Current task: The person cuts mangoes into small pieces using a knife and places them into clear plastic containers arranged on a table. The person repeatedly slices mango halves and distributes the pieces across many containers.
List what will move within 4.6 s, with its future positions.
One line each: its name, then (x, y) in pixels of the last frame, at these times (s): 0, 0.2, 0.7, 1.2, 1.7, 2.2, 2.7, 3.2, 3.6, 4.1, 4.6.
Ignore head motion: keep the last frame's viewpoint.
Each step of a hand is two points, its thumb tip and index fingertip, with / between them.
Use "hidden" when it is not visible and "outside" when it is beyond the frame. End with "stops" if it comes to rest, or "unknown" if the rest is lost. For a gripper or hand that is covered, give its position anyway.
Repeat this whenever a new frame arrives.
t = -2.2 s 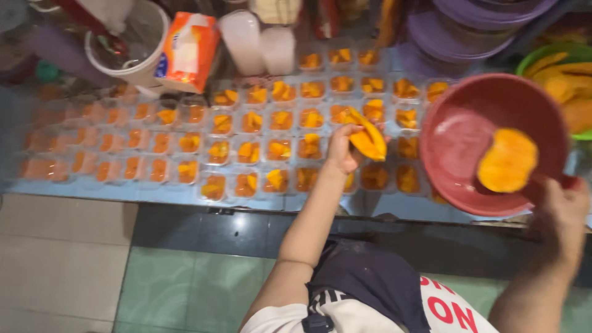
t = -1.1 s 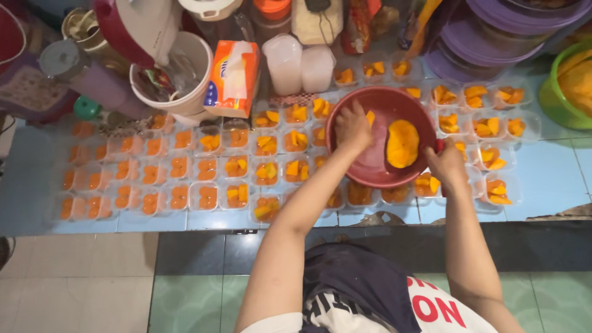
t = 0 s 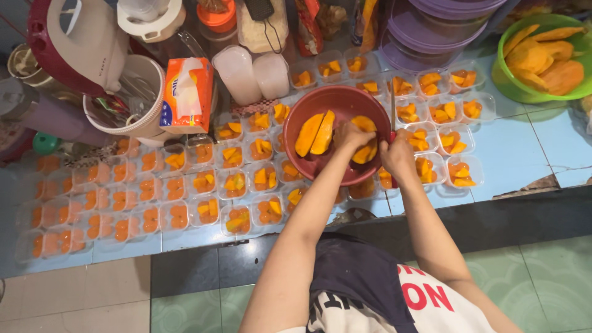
red-handled knife: (393, 125) (393, 126) (394, 126) (395, 134) (360, 153) (363, 147) (356, 135) (360, 153) (368, 149) (379, 124) (364, 129)
peeled mango half: (364, 139) (363, 140) (363, 129) (339, 114) (335, 119) (348, 120) (351, 128) (341, 131) (342, 139) (338, 150) (335, 152)
long mango slice: hidden hidden hidden hidden hidden hidden hidden hidden (352, 127) (342, 141) (349, 144)
left hand: (375, 135)/(356, 129) (374, 134)/(357, 131) (373, 126)/(365, 122) (311, 96)/(344, 92) (300, 98)/(338, 90) (313, 97)/(355, 92) (318, 104)/(355, 98) (311, 113)/(335, 103) (331, 115)/(350, 110) (352, 134)/(350, 131) (333, 136)/(342, 140)
right hand: (383, 140)/(395, 136) (383, 141)/(396, 136) (383, 137)/(395, 137) (384, 148)/(390, 144) (360, 168)/(365, 160) (361, 157)/(370, 144) (354, 154)/(352, 139) (354, 161)/(354, 155) (371, 155)/(370, 132) (376, 138)/(378, 119) (357, 134)/(356, 131)

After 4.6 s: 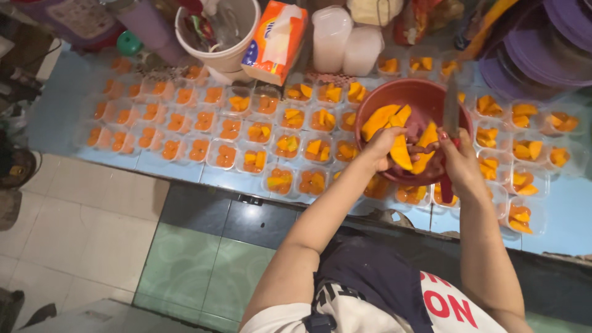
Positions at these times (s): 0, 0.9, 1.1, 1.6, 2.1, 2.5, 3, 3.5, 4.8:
red-handled knife: (450, 134) (315, 121) (304, 121) (255, 136) (259, 129) (277, 110) (256, 122) (262, 133) (262, 110)
peeled mango half: (400, 148) (274, 144) (253, 142) (242, 135) (249, 134) (265, 136) (253, 133) (226, 112) (254, 119)
left hand: (404, 131)/(412, 138) (265, 133)/(290, 125) (250, 136)/(271, 125) (245, 139)/(257, 120) (253, 137)/(263, 122) (271, 131)/(280, 125) (256, 128)/(262, 120) (208, 100)/(225, 91) (249, 117)/(264, 101)
right hand: (442, 137)/(440, 134) (303, 130)/(305, 117) (296, 127)/(292, 119) (252, 131)/(262, 117) (257, 127)/(268, 117) (274, 111)/(280, 96) (256, 122)/(262, 115) (244, 132)/(253, 119) (264, 110)/(270, 88)

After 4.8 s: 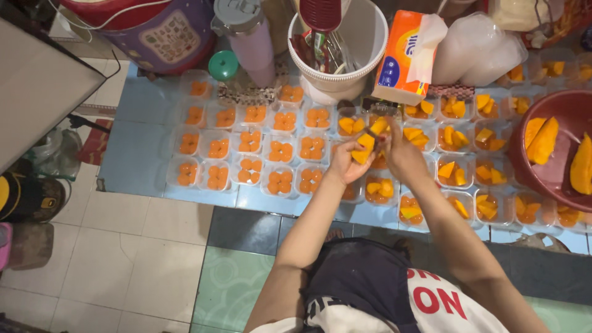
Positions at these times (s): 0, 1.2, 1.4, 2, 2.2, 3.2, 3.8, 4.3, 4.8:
red-handled knife: (383, 140) (368, 170) (367, 172) (367, 182) (369, 185) (352, 159) (342, 178) (342, 176) (345, 184)
peeled mango half: (364, 148) (350, 165) (352, 167) (351, 175) (353, 177) (325, 171) (323, 159) (325, 159) (331, 171)
left hand: (359, 147)/(372, 128) (321, 135)/(374, 135) (326, 141)/(373, 140) (337, 157)/(366, 157) (346, 169)/(362, 163) (327, 169)/(336, 151) (294, 151)/(326, 135) (297, 149)/(331, 134) (307, 161)/(335, 150)
right hand: (386, 140)/(391, 117) (369, 170)/(371, 153) (369, 172)/(373, 156) (365, 187)/(370, 161) (363, 189)/(368, 163) (355, 159)/(360, 136) (343, 180)/(344, 165) (343, 178)/(345, 167) (342, 184)/(349, 179)

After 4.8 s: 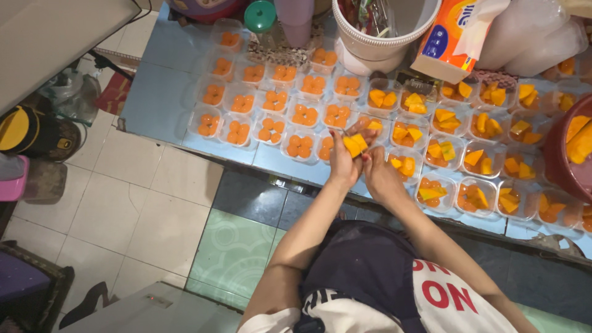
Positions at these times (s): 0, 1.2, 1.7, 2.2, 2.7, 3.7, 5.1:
red-handled knife: (367, 158) outside outside outside outside (508, 164) (386, 126)
long mango slice: outside outside outside outside outside (488, 152) (319, 140)
left hand: (331, 130)/(362, 124) (446, 140)/(450, 136) outside outside outside (489, 171)/(491, 141) (327, 149)/(320, 133)
right hand: (366, 157)/(373, 154) outside outside outside outside (520, 162)/(518, 131) (380, 108)/(381, 115)

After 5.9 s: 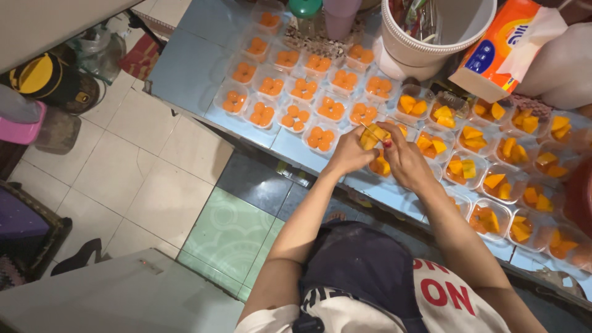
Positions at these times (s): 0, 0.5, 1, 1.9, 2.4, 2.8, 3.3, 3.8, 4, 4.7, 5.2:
red-handled knife: (386, 145) (360, 143) (372, 148) (395, 168) (420, 154) (403, 133) (392, 133) (380, 124) (384, 126) (385, 136) (372, 136)
long mango slice: (372, 137) (358, 150) (353, 146) (383, 166) (365, 137) (369, 128) (375, 128) (372, 126) (361, 131) (367, 127) (366, 132)
left hand: (378, 151)/(374, 134) (364, 161)/(358, 148) (360, 156)/(357, 145) (386, 177)/(390, 166) (359, 119)/(370, 124) (360, 112)/(382, 116) (369, 112)/(387, 117) (340, 99)/(382, 118) (335, 103)/(372, 119) (367, 110)/(380, 110) (337, 112)/(378, 117)
right hand: (385, 142)/(381, 125) (364, 138)/(365, 135) (376, 143)/(370, 133) (398, 165)/(399, 154) (419, 147)/(421, 148) (402, 142)/(409, 130) (390, 138)/(396, 116) (383, 133)/(388, 110) (380, 129)/(388, 107) (380, 141)/(384, 118) (373, 145)/(382, 122)

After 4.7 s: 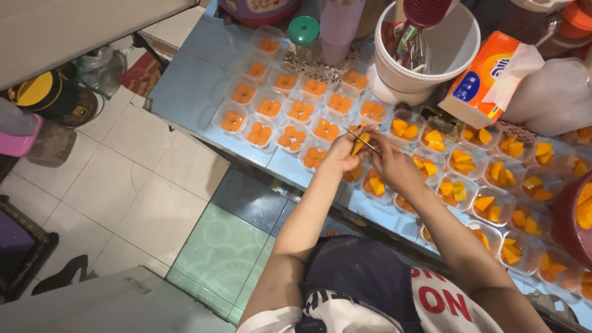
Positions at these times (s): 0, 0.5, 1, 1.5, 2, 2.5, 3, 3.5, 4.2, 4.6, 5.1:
red-handled knife: (376, 152) (364, 152) (379, 136) (415, 159) outside outside outside outside outside outside outside
long mango slice: (360, 143) (359, 148) (343, 147) hidden hidden hidden hidden hidden hidden hidden hidden
left hand: (360, 127)/(373, 128) (332, 129)/(370, 134) (320, 129)/(344, 121) (375, 126)/(403, 124) (533, 183)/(545, 183) outside outside outside outside outside outside
right hand: (371, 156)/(376, 135) (365, 161)/(374, 139) (375, 139)/(380, 116) (396, 158)/(400, 150) (576, 216)/(585, 211) outside outside outside outside outside outside

